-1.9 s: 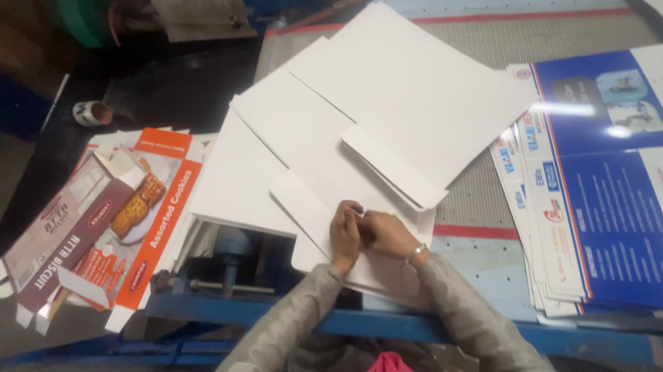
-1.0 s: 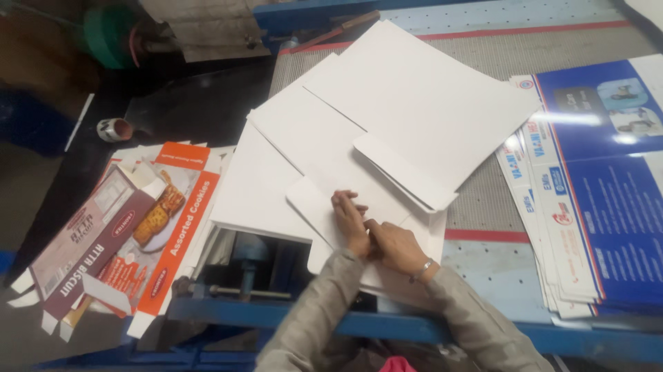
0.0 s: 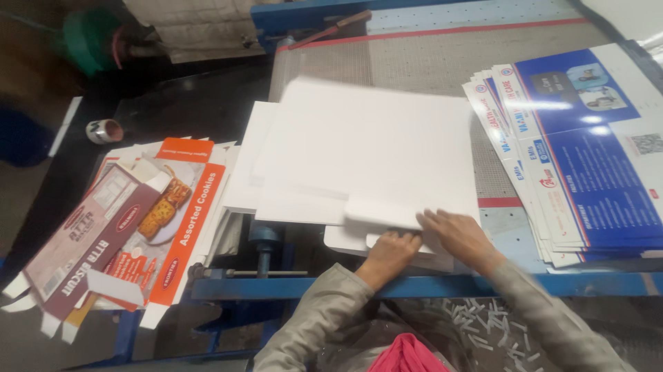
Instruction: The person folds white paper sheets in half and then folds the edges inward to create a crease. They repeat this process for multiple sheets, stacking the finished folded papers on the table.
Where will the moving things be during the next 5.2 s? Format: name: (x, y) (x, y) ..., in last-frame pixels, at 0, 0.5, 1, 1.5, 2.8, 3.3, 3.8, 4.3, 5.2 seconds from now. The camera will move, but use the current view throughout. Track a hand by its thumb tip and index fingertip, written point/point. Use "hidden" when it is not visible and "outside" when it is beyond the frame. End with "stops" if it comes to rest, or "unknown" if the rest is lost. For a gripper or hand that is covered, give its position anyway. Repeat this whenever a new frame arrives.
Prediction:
white folder sheet with printed flap: (368, 153) (362, 164) (370, 157) (378, 157) (373, 169) (367, 184) (377, 185) (384, 181) (408, 170)
left hand: (406, 247)/(409, 240) (382, 253)/(384, 223) (384, 261)/(380, 225) (445, 217)/(446, 210) (427, 236)/(431, 232) (431, 243)/(431, 237) (416, 240)/(415, 234) stops
right hand: (439, 227)/(423, 212) (455, 248)/(439, 228) (483, 227)/(477, 223) (458, 206)/(459, 199) (439, 233)/(437, 225) (438, 237)/(436, 229) (423, 236)/(421, 228) stops

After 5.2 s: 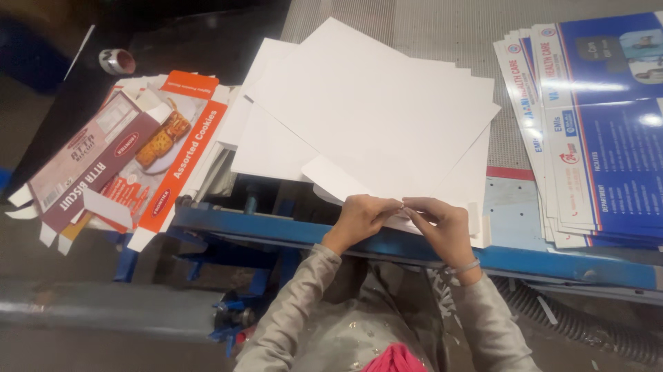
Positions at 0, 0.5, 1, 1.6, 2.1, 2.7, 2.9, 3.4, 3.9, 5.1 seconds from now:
white folder sheet with printed flap: (371, 114) (387, 111) (375, 114) (344, 100) (351, 94) (361, 97) (365, 99) (369, 98) (369, 97) (366, 104)
left hand: (396, 210)/(399, 204) (393, 210)/(399, 203) (400, 204)/(400, 198) (425, 179)/(423, 169) (389, 147)/(366, 122) (392, 133)/(367, 112) (392, 131)/(367, 110) (387, 133)/(364, 111) (390, 134)/(367, 114) (391, 144)/(370, 125)
right hand: (409, 210)/(407, 200) (415, 200)/(421, 195) (592, 300)/(599, 295) (432, 179)/(436, 170) (461, 153)/(461, 149) (480, 139)/(481, 138) (477, 141)/(479, 140) (472, 145)/(474, 146) (473, 147)/(476, 148) (476, 152)/(479, 150)

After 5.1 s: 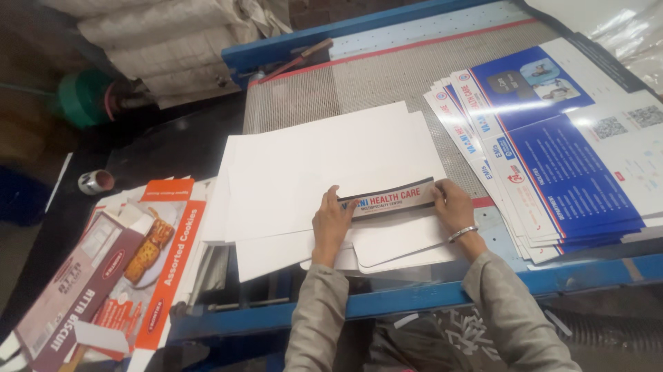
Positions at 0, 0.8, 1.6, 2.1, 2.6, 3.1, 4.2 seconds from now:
white folder sheet with printed flap: (326, 172) (318, 174) (321, 174) (319, 173) (322, 178) (325, 175) (318, 191)
left hand: (358, 202)/(334, 189) (354, 195)/(335, 187) (353, 206)/(337, 189) (353, 205)/(336, 188) (356, 205)/(338, 190) (357, 204)/(340, 189) (346, 224)/(320, 201)
right hand: (434, 191)/(436, 188) (426, 174)/(428, 173) (434, 183)/(437, 182) (432, 182)/(434, 180) (433, 183)/(435, 181) (434, 182)/(436, 181) (428, 206)/(430, 201)

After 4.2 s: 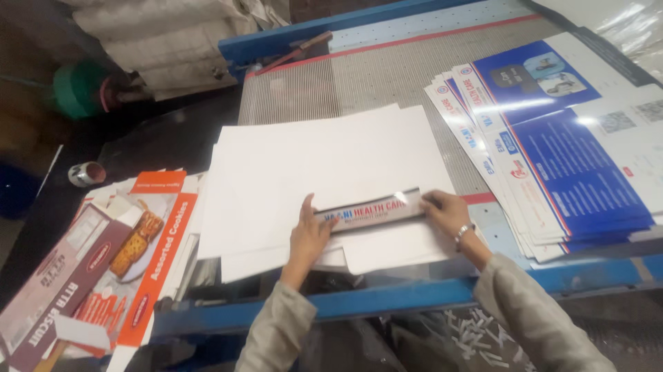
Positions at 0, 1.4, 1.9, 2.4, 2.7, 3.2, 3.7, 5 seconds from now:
white folder sheet with printed flap: (309, 182) (309, 176) (310, 173) (302, 181) (306, 173) (304, 173) (300, 180) (297, 167)
left hand: (336, 216)/(309, 192) (364, 234)/(370, 210) (379, 221)/(379, 197) (389, 213)/(389, 186) (390, 213)/(393, 189) (396, 221)/(397, 194) (411, 230)/(404, 196) (405, 218)/(393, 211)
right hand: (422, 201)/(425, 195) (384, 254)/(385, 213) (381, 254)/(394, 199) (403, 246)/(404, 211) (421, 228)/(419, 222) (415, 238)/(423, 210) (409, 211)/(417, 203) (405, 213)/(413, 202)

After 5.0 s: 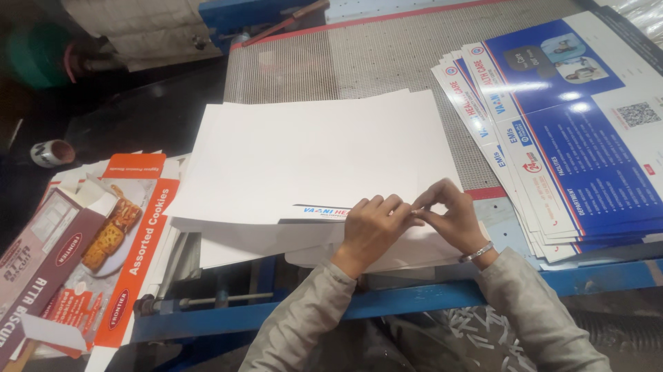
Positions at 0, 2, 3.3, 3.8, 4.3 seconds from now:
white folder sheet with printed flap: (300, 160) (324, 173) (302, 167) (297, 156) (292, 158)
left hand: (418, 218)/(405, 211) (372, 267)/(359, 221) (400, 204)/(401, 198) (395, 210)/(403, 203) (394, 205)/(397, 198)
right hand: (415, 211)/(425, 200) (608, 160)/(622, 141) (407, 199)/(405, 194) stops

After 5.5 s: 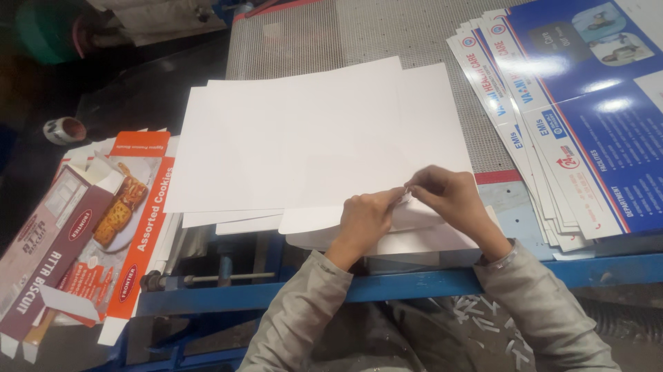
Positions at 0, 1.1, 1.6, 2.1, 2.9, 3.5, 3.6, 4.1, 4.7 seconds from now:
white folder sheet with printed flap: (295, 139) (295, 136) (295, 137) (293, 146) (290, 155) (288, 152) (290, 150) (295, 146) (298, 154)
left hand: (395, 201)/(406, 189) (398, 201)/(405, 192) (396, 196)/(398, 187) (397, 196)/(399, 191) (410, 198)/(405, 195) (399, 207)/(394, 187) (361, 212)/(350, 185) (332, 196)/(314, 174) (345, 215)/(341, 180)
right hand: (412, 191)/(410, 183) (408, 193)/(407, 188) (405, 190)/(403, 181) (448, 196)/(451, 195) (420, 204)/(425, 195) (414, 210)/(417, 205) (415, 211)/(418, 205) (420, 204)/(425, 205) (330, 218)/(326, 178)

